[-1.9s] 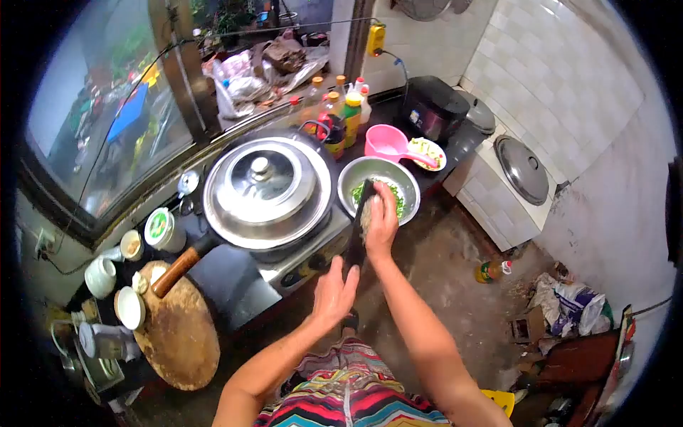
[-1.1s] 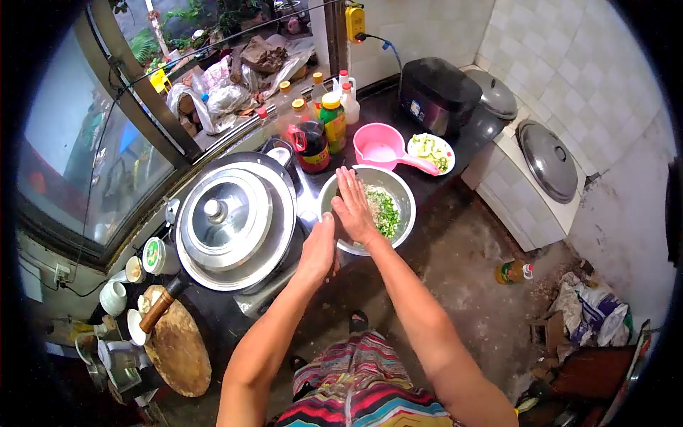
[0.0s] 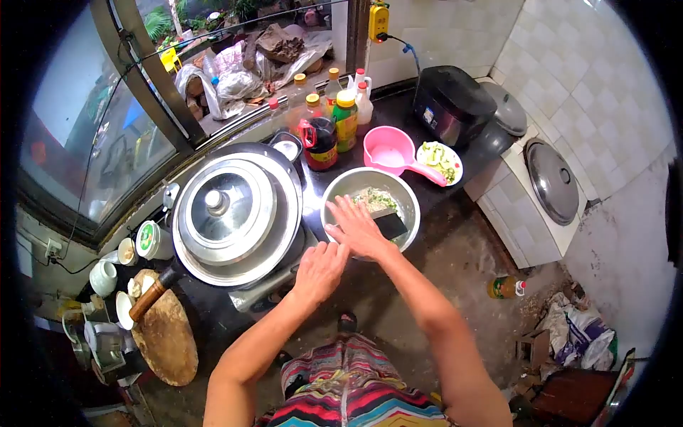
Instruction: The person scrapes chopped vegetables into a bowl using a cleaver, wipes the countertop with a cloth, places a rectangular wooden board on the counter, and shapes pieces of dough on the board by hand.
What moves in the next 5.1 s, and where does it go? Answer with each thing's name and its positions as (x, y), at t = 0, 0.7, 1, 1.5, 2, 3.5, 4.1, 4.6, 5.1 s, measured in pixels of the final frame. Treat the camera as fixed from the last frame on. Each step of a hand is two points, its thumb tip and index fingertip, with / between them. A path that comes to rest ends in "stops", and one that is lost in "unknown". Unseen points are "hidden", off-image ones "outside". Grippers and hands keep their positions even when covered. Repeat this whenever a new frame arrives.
dark-bladed cleaver: (382, 226) (321, 274) (322, 294) (223, 370) (142, 353) (180, 367) (258, 341) (327, 276) (333, 269)
left hand: (336, 262)/(337, 256) (310, 314)/(293, 308) (307, 337)/(289, 329) (234, 396)/(225, 388) (154, 372)/(149, 369) (201, 381)/(207, 384) (265, 371)/(269, 376) (323, 300)/(324, 308) (331, 292)/(331, 301)
right hand: (328, 228)/(332, 202) (389, 173)/(387, 186) (380, 177)/(377, 179) (305, 273)/(310, 282) (198, 370)/(206, 371) (179, 346)/(166, 338) (267, 375)/(252, 364) (352, 253)/(345, 233) (372, 209)/(373, 209)

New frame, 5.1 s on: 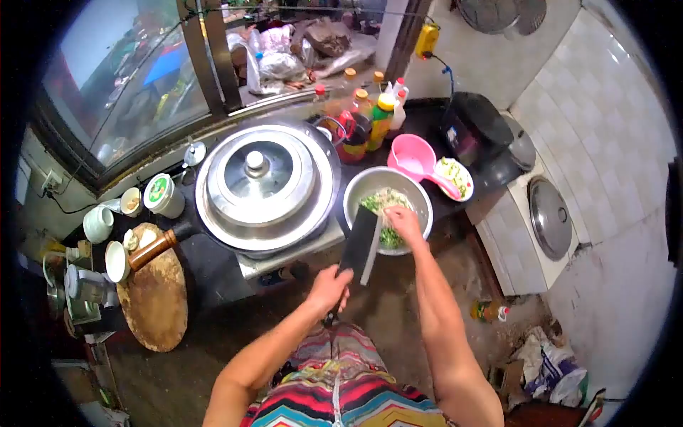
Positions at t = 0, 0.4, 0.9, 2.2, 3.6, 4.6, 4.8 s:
dark-bladed cleaver: (360, 249) (349, 269) (218, 307) (223, 251) stops
white ceramic bowl: (116, 262) (116, 262) (116, 262) (116, 262) (150, 385) (100, 263) (105, 237)
left hand: (351, 272)/(348, 281) (330, 299)/(325, 305) (232, 337)/(236, 339) (130, 352)/(130, 352) (158, 399)/(157, 394) (84, 288)/(91, 287) (61, 249)/(63, 250)
right hand: (393, 206)/(392, 206) (405, 187)/(400, 180) (351, 244)/(352, 252) (162, 323)/(170, 326) (148, 377)/(152, 373) (101, 266)/(107, 259) (98, 242)/(107, 236)

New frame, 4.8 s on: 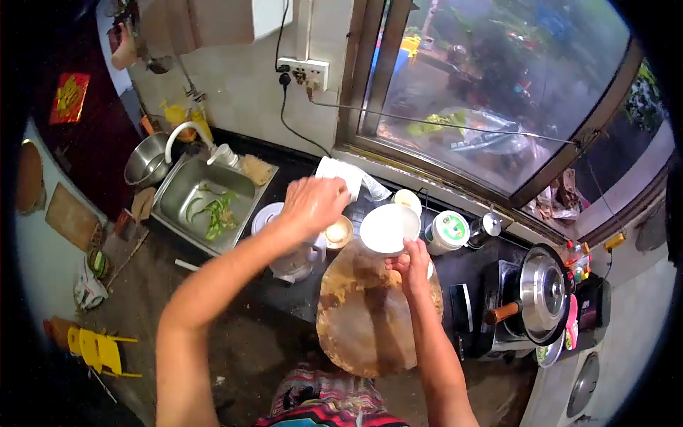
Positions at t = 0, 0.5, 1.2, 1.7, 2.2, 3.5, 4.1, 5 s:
white ceramic bowl: (388, 228) (385, 215) (375, 189) (357, 186) (362, 189) stops
white and lavender blender: (289, 253) (289, 253) (289, 253) (289, 253) (289, 253) (291, 238) (294, 238) (266, 204)
left hand: (347, 198)/(340, 197) (363, 193)/(368, 190) (366, 162)/(360, 164) (359, 164)/(353, 170) (353, 155)/(347, 153) (253, 268)/(260, 262) (259, 243)/(267, 236) (229, 199)/(242, 198)
right hand: (407, 240)/(405, 236) (393, 221)/(408, 222) (368, 187)/(393, 180) (348, 186)/(370, 180) (403, 196)/(388, 187) (326, 267)/(330, 252) (323, 260)/(322, 259) (294, 227)/(294, 227)

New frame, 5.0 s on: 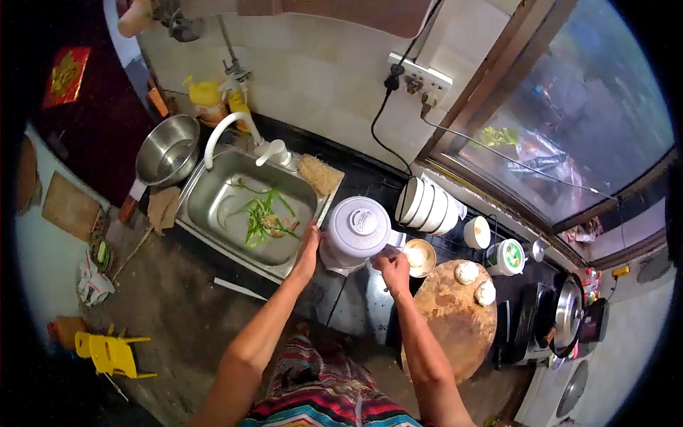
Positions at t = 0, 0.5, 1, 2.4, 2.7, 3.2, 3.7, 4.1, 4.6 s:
black power cord: (376, 132) (376, 132) (393, 148) (398, 149) (397, 148) (445, 179) (458, 284) (405, 248) (396, 253)
left hand: (311, 227)/(318, 219) (308, 196)/(311, 203) (395, 85)/(380, 79) (403, 82)/(387, 79) (380, 100)/(365, 96) (449, 177)/(454, 140) (339, 264)/(314, 231) (353, 264)/(327, 228) (339, 256)/(331, 217)
right hand: (382, 256)/(380, 255) (411, 249)/(411, 244) (414, 90)/(423, 94) (411, 74)/(416, 81) (409, 76)/(418, 83) (427, 165)/(425, 161) (487, 319)/(483, 306) (404, 274)/(404, 266) (389, 265)/(390, 259)

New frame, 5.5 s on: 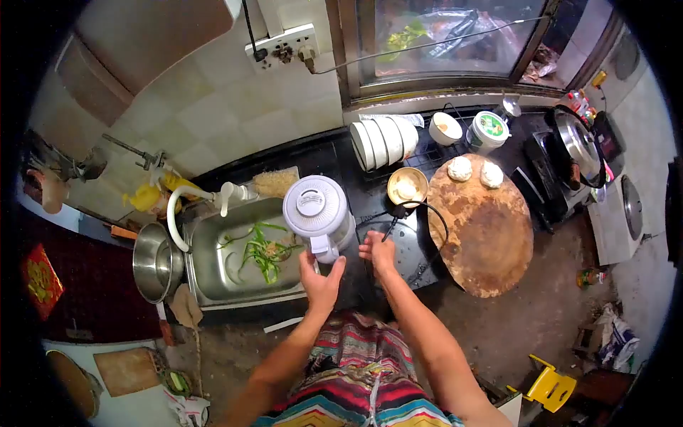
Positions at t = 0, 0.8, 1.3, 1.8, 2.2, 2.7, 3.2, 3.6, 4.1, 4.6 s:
white and lavender blender: (319, 215) (318, 214) (318, 201) (316, 161) (327, 155) (427, 205) hidden hidden hidden hidden
black power cord: (425, 209) (432, 221) (452, 242) (448, 284) (459, 305) (553, 320) (589, 352) (619, 333) (630, 354) hidden
left hand: (339, 259)/(319, 248) (331, 250)/(328, 252) (324, 244)/(311, 235) (310, 196)/(299, 187) (311, 184)/(300, 174) (491, 282)/(491, 270) (570, 308)/(569, 307) (614, 300)/(614, 300) (618, 349)/(619, 347) (607, 379)/(605, 381)
right hand: (375, 231)/(366, 235) (378, 215)/(374, 226) (389, 253)/(389, 259) (392, 289)/(391, 292) (423, 314)/(420, 315) (539, 346)/(536, 343) (592, 345)/(589, 347) (622, 326)/(619, 328) (637, 348)/(634, 348) unknown

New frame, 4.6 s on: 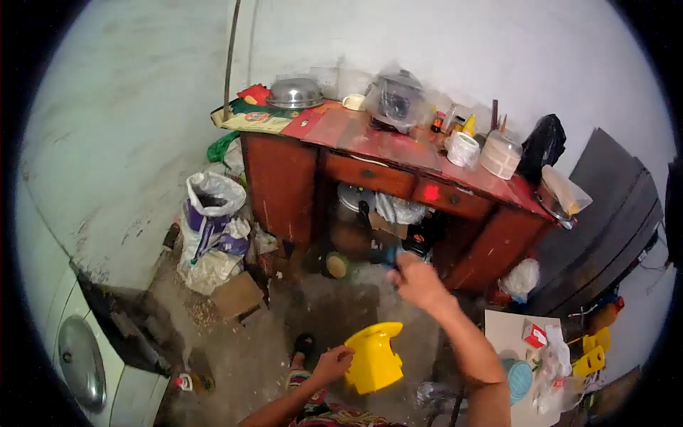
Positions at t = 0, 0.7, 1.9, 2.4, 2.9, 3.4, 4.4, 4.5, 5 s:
black power cord: (379, 254) (417, 139) (417, 139) (417, 139) (417, 139) (417, 139) (417, 139) (417, 139) hidden
left hand: (349, 355)/(350, 351) (291, 260)/(293, 260) (385, 425)/(377, 425) (316, 337)/(315, 340) (191, 244)/(192, 250) (186, 210)/(186, 216) (221, 298)/(221, 289) (233, 313)/(235, 305) (281, 352)/(282, 349)
right hand: (393, 273)/(399, 263) (410, 156)/(411, 141) outside (340, 397)/(340, 401) (263, 259)/(269, 264) (237, 276)/(245, 280) (254, 350)/(260, 348) (268, 383)/(273, 381) outside

